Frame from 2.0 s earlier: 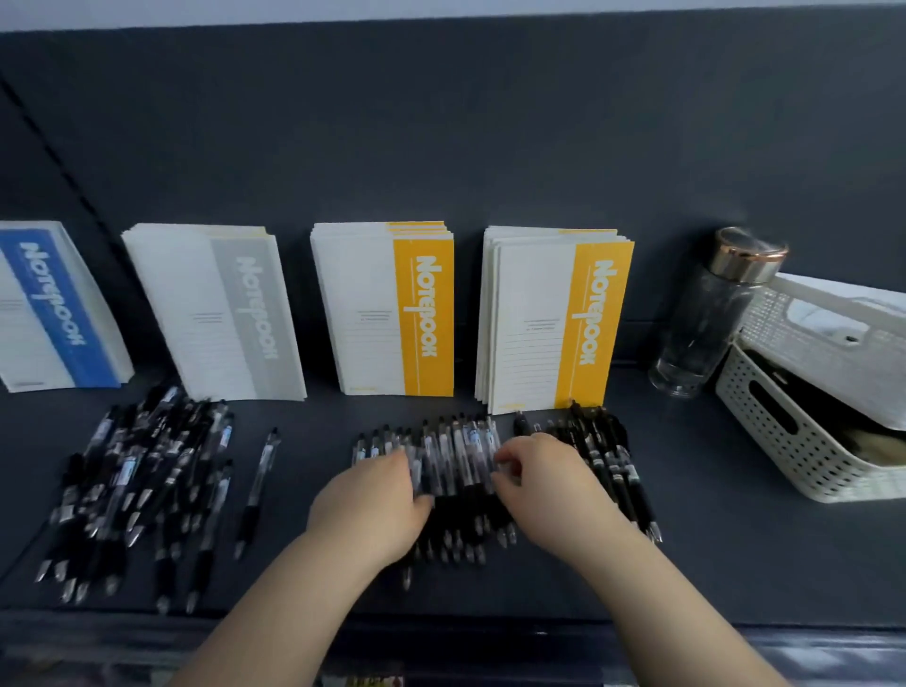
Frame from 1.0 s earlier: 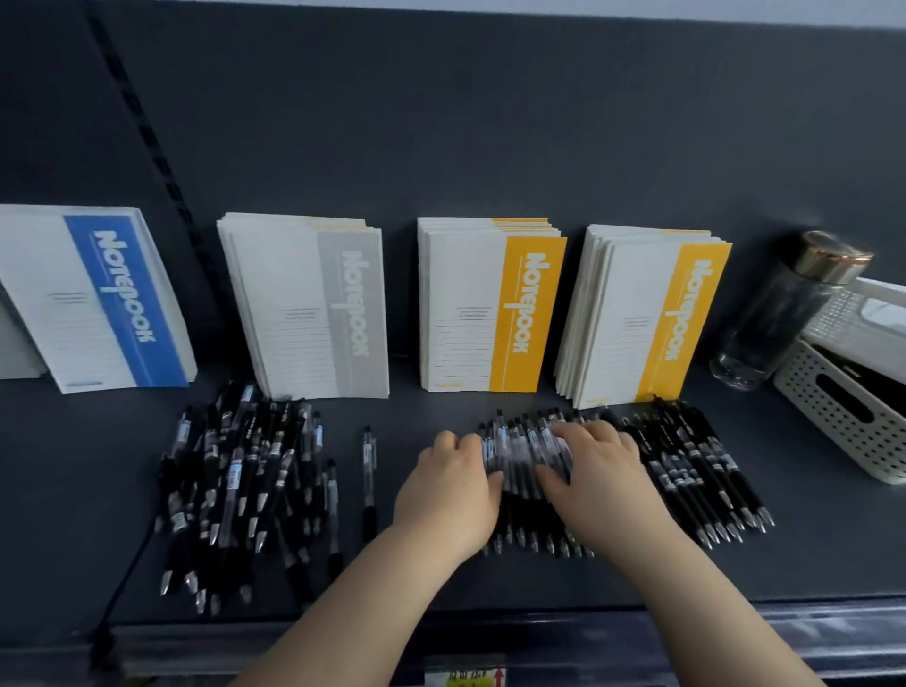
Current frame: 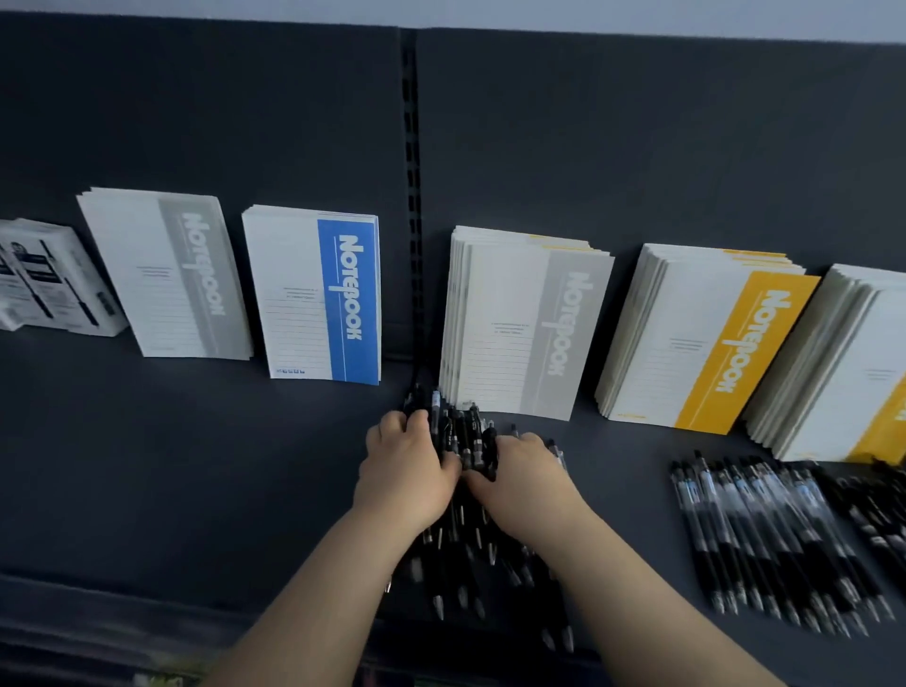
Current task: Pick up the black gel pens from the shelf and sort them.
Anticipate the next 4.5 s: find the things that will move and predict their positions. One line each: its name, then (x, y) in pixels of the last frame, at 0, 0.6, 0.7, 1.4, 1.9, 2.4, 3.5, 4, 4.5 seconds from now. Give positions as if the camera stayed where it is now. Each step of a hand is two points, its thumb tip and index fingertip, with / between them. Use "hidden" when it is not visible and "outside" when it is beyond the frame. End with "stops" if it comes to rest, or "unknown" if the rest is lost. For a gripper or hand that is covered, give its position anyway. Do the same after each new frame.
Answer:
bunch of black gel pens: (493, 475) (509, 487) (512, 492) (592, 454) (727, 436) (892, 433) (884, 508) (884, 500) (889, 494)
clear-barrel gel pen: hidden hidden hidden hidden (701, 550) (724, 551) (738, 551) hidden hidden
clear-barrel gel pen: hidden hidden hidden hidden hidden hidden (751, 465) (771, 538) hidden
left hand: (452, 442)/(418, 398) (473, 462)/(458, 417) (473, 463)/(457, 418) (519, 451)/(505, 406) (723, 561)/(726, 525) (740, 561)/(750, 537) (761, 462)/(772, 480) (798, 521)/(776, 510) (825, 523)/(832, 530)
right hand: (465, 465)/(491, 465) (471, 476)/(516, 417) (478, 482)/(520, 421) (562, 466)/(555, 434) (695, 436)/(693, 422) (852, 419)/(876, 415) (841, 509)/(844, 501) (854, 478)/(826, 455) (844, 490)/(845, 466)

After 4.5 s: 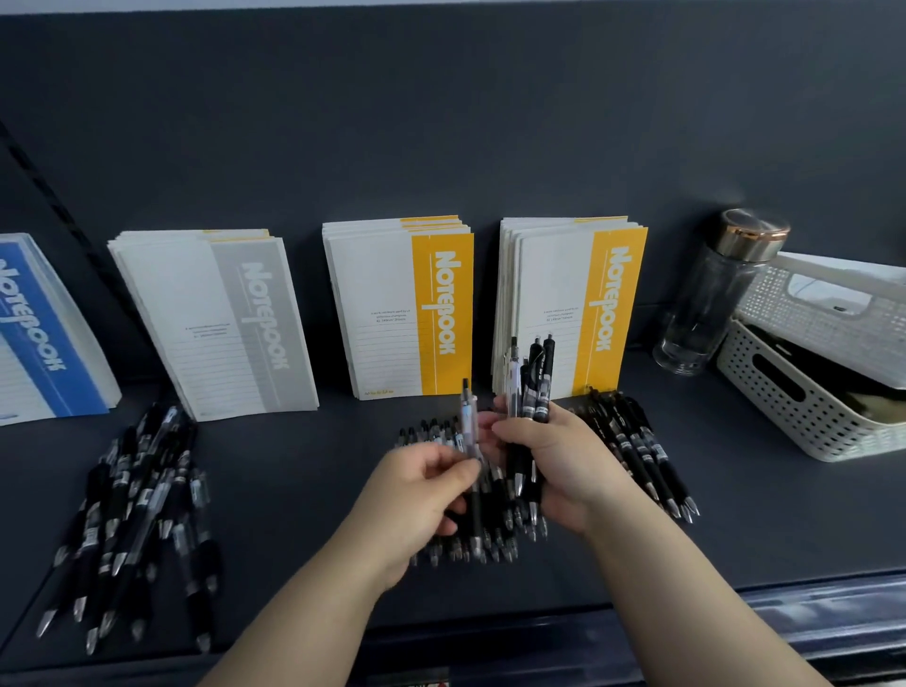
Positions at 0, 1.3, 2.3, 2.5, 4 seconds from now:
bunch of black gel pens: (528, 425) (636, 434) (621, 459) (621, 459) hidden
clear-barrel gel pen: (471, 460) (435, 474) hidden hidden hidden
bunch of black gel pens: (142, 510) (142, 510) (142, 510) (142, 510) (162, 491)
left hand: (472, 464)/(479, 469) (450, 434)/(430, 458) (442, 440)/(422, 401) (327, 456)/(323, 427) (124, 463)/(99, 409)
right hand: (486, 429)/(484, 407) (601, 441)/(597, 415) (488, 442)/(481, 411) (360, 472)/(358, 431) (146, 498)/(191, 464)

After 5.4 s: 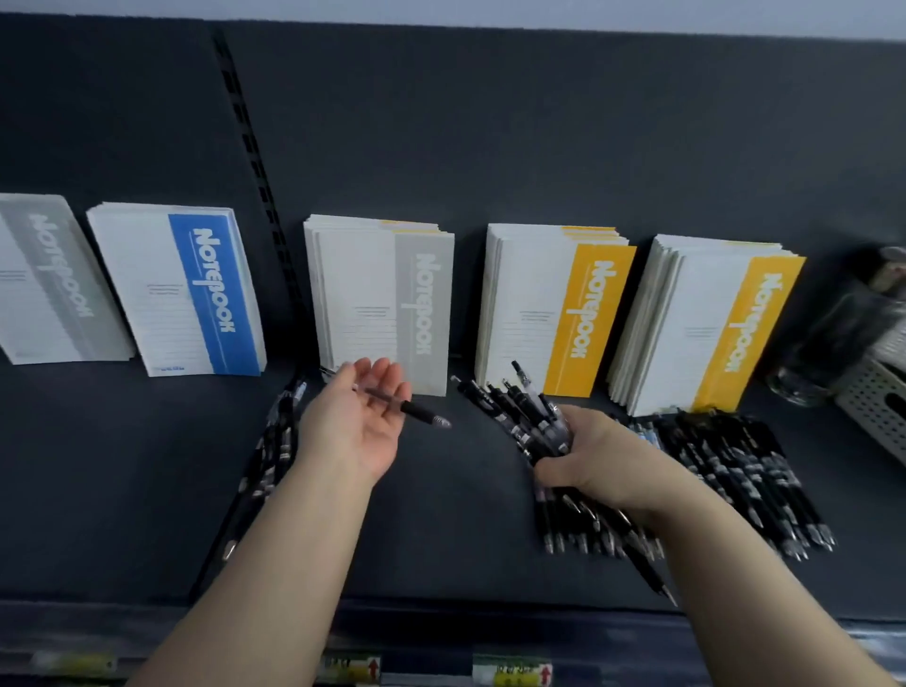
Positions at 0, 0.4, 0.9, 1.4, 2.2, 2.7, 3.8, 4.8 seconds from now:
bunch of black gel pens: (552, 453) (686, 441) (674, 450) (635, 471) (706, 477) (728, 432) (846, 457) (715, 468)
clear-barrel gel pen: (385, 398) (539, 471) (561, 483) hidden hidden hidden hidden hidden
small bunch of black gel pens: hidden hidden hidden hidden (565, 441) (663, 464) (723, 478) (581, 450)
left hand: (357, 360)/(378, 360) (542, 450)/(559, 437) (591, 458)/(564, 421) (596, 440)/(616, 440) (562, 395)/(577, 407) (724, 475)/(707, 465) (770, 482)/(740, 484) (615, 468)/(573, 429)
right hand: (532, 477)/(523, 455) (644, 436)/(651, 427) (637, 464)/(633, 438) (599, 488)/(598, 448) (656, 420)/(657, 444) (705, 372)/(686, 390) (800, 429)/(812, 452) (669, 440)/(648, 439)

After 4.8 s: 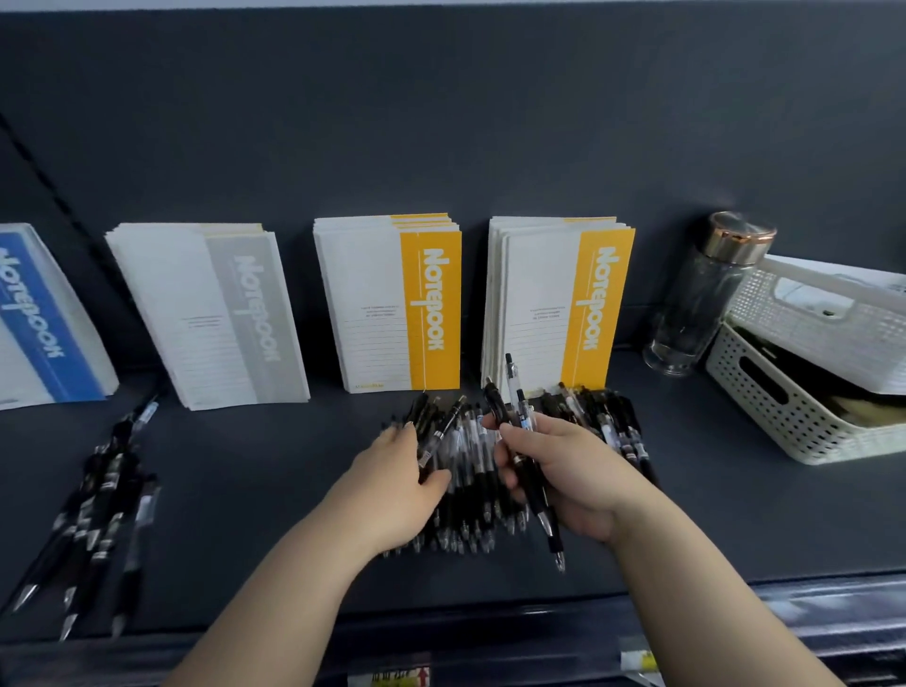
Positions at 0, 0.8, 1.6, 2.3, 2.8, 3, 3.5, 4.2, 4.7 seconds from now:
bunch of black gel pens: (524, 453) (588, 437) (585, 454) (598, 447) (598, 447) hidden hidden hidden hidden
small bunch of black gel pens: (422, 446) (366, 430) (360, 448) (364, 453) (355, 457) (373, 447) (455, 447) (362, 464) (402, 454)
clear-barrel gel pen: hidden hidden hidden (496, 440) (453, 443) (473, 463) hidden hidden hidden
clear-barrel gel pen: hidden hidden hidden hidden (594, 438) (594, 438) (602, 441) (453, 462) (455, 454)
left hand: (449, 462)/(422, 424) (373, 391)/(361, 395) (367, 454)/(346, 448) (393, 443)/(399, 442) (392, 445)/(403, 437) (406, 436)/(418, 424) (480, 433)/(491, 423) (392, 448)/(402, 440) (440, 439)/(450, 429)
right hand: (493, 428)/(476, 429) (590, 436)/(585, 427) (546, 430)/(566, 439) (484, 430)/(521, 436) (429, 412)/(451, 428) (507, 410)/(500, 426) (604, 448)/(622, 446) (429, 451)/(455, 456) (447, 404)/(453, 440)

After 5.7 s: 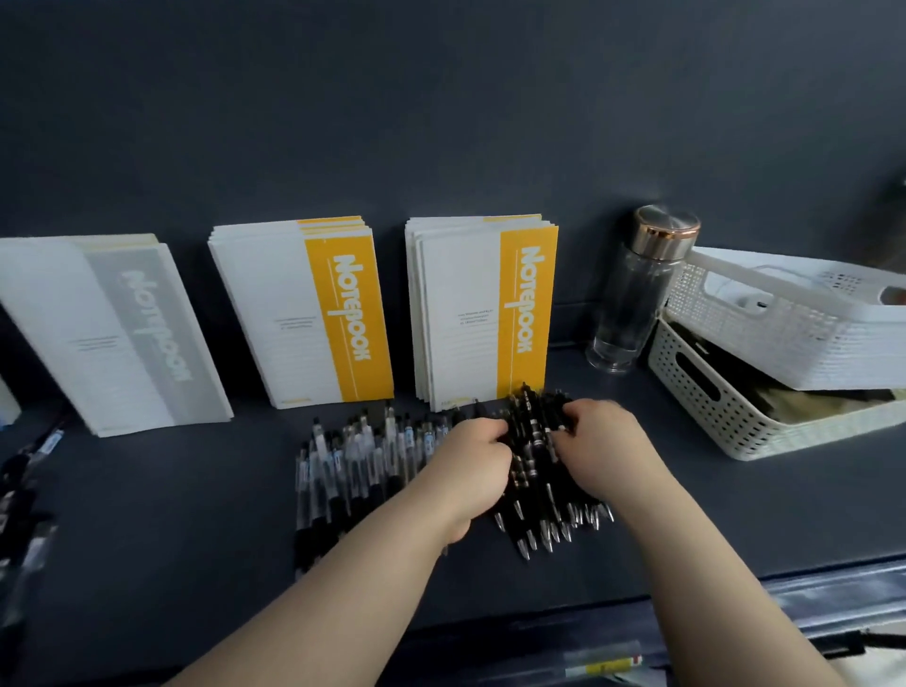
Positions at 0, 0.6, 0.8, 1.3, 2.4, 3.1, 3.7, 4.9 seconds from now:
small bunch of black gel pens: (517, 460) (427, 496) hidden hidden hidden hidden hidden hidden
bunch of black gel pens: (14, 517) (14, 517) (14, 517) outside (83, 538) (194, 510) (378, 443) (300, 480)
few clear-barrel gel pens: hidden hidden hidden hidden (30, 522) (133, 531) (225, 510) (215, 499)
left hand: (496, 449)/(503, 411) (242, 452)/(264, 417) outside/(7, 462) outside (6, 543)/outside (176, 478)/(177, 479) (254, 465)/(247, 482) (247, 448)/(261, 451)
right hand: (559, 425)/(561, 433) (269, 464)/(283, 426) (48, 528)/(81, 460) (21, 553)/(31, 549) (32, 548)/(58, 521) (164, 487)/(136, 470) (352, 464)/(356, 448) (231, 504)/(229, 495)

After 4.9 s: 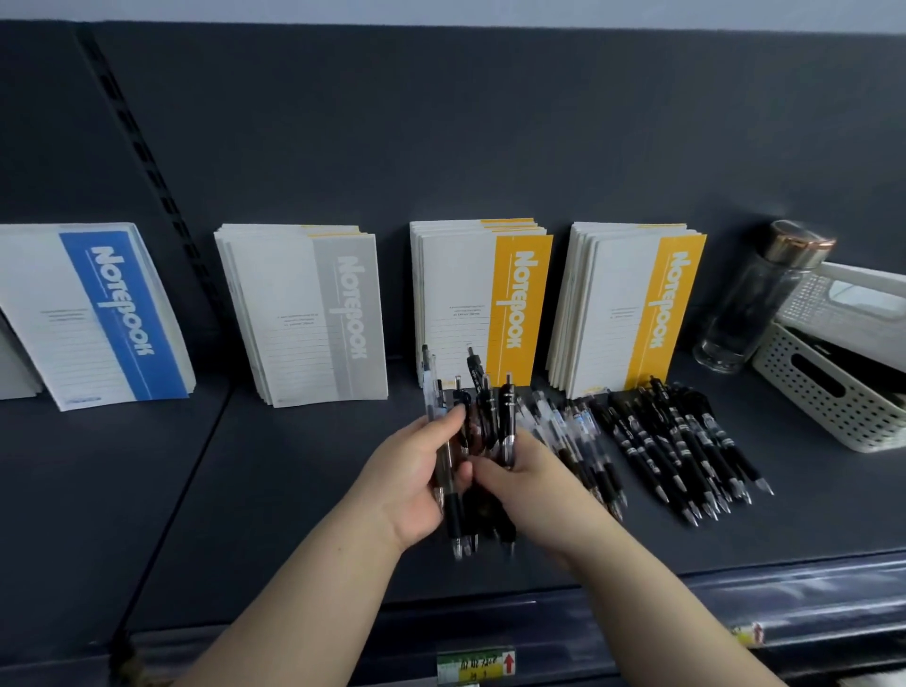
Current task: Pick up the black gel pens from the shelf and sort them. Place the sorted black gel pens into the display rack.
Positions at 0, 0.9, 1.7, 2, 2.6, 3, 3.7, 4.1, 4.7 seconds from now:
bunch of black gel pens: (493, 446) (643, 419) (670, 441) stops
few clear-barrel gel pens: (443, 453) (447, 463) (452, 471) (452, 471) hidden hidden hidden hidden hidden
bunch of clear-barrel gel pens: hidden hidden hidden hidden (508, 465) (469, 470) (459, 458) (437, 463) (248, 529)
bunch of clear-barrel gel pens: hidden hidden hidden hidden (570, 462) (540, 461) (520, 440) (547, 431) (306, 461)
left hand: (468, 411)/(480, 415) (538, 444)/(499, 390) (631, 459)/(613, 444) (627, 464)/(612, 440) (506, 422)/(486, 394) (487, 461)/(431, 410) (480, 459)/(454, 426) (440, 443)/(447, 442) (267, 463)/(280, 455)
right hand: (462, 458)/(457, 451) (647, 419)/(643, 392) (634, 419)/(652, 386) (624, 421)/(637, 414) (583, 422)/(573, 424) (513, 456)/(539, 438) (515, 443)/(530, 433) (533, 429)/(541, 416) (280, 465)/(261, 468)

